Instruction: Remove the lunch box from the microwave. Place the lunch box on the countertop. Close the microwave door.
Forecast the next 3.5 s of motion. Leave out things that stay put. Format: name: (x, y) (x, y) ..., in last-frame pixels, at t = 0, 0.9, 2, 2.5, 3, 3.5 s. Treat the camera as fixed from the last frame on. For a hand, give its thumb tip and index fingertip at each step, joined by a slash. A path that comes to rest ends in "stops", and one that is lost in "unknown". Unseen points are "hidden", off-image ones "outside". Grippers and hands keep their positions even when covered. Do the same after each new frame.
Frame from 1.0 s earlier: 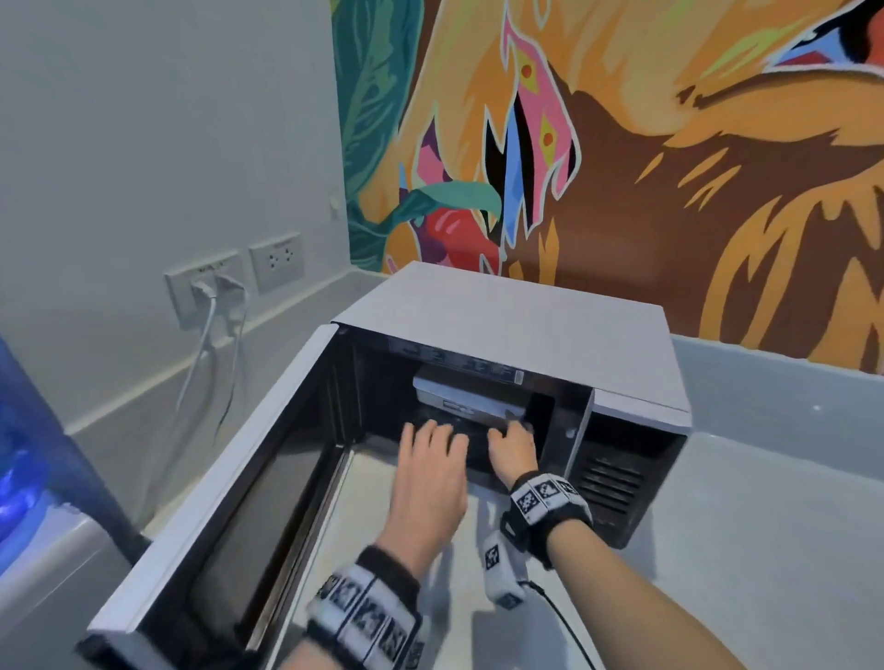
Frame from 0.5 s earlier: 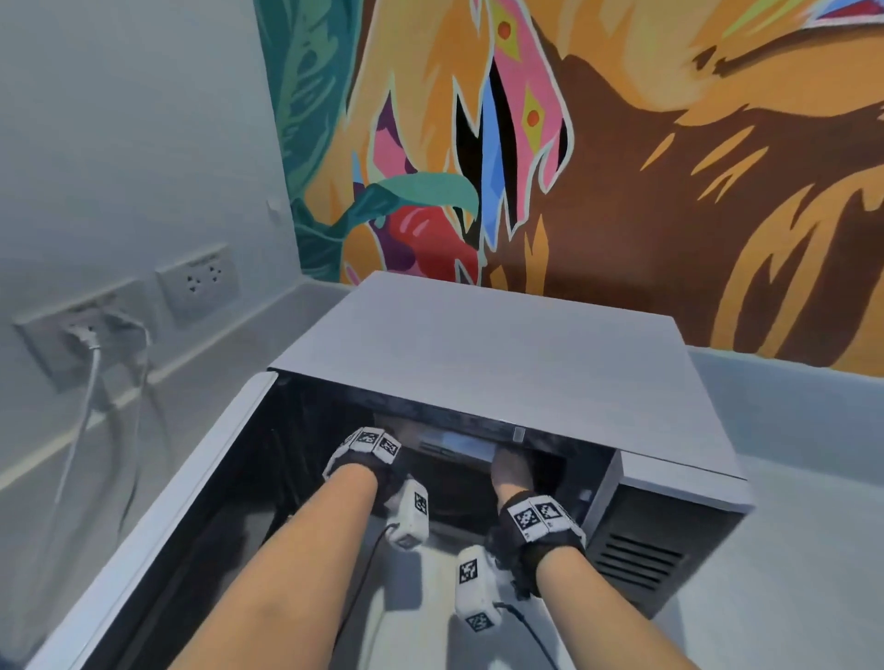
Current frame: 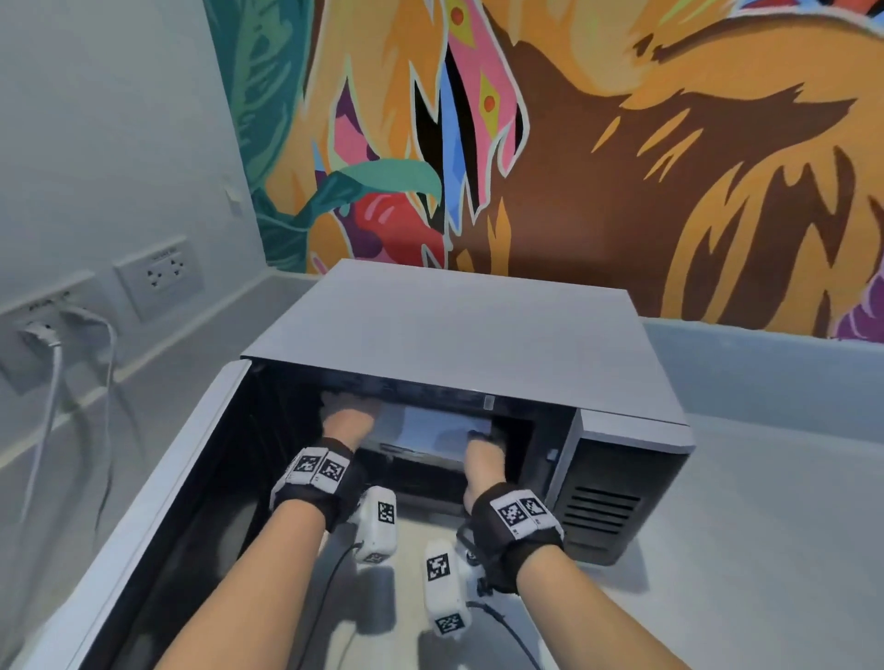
white lunch box: (421, 434) outside hidden hidden hidden hidden
black microwave door: (173, 539) (173, 539) (188, 589) (379, 475) (392, 442) (393, 438)
left hand: (357, 421)/(348, 422) outside/(631, 652) outside (521, 644)/(531, 622) (564, 510)/(560, 503) (568, 491)/(561, 483)
right hand: (478, 445)/(477, 449) outside (610, 487)/(595, 443) (549, 520)/(585, 425) (569, 439)/(589, 432) (571, 424)/(591, 424)

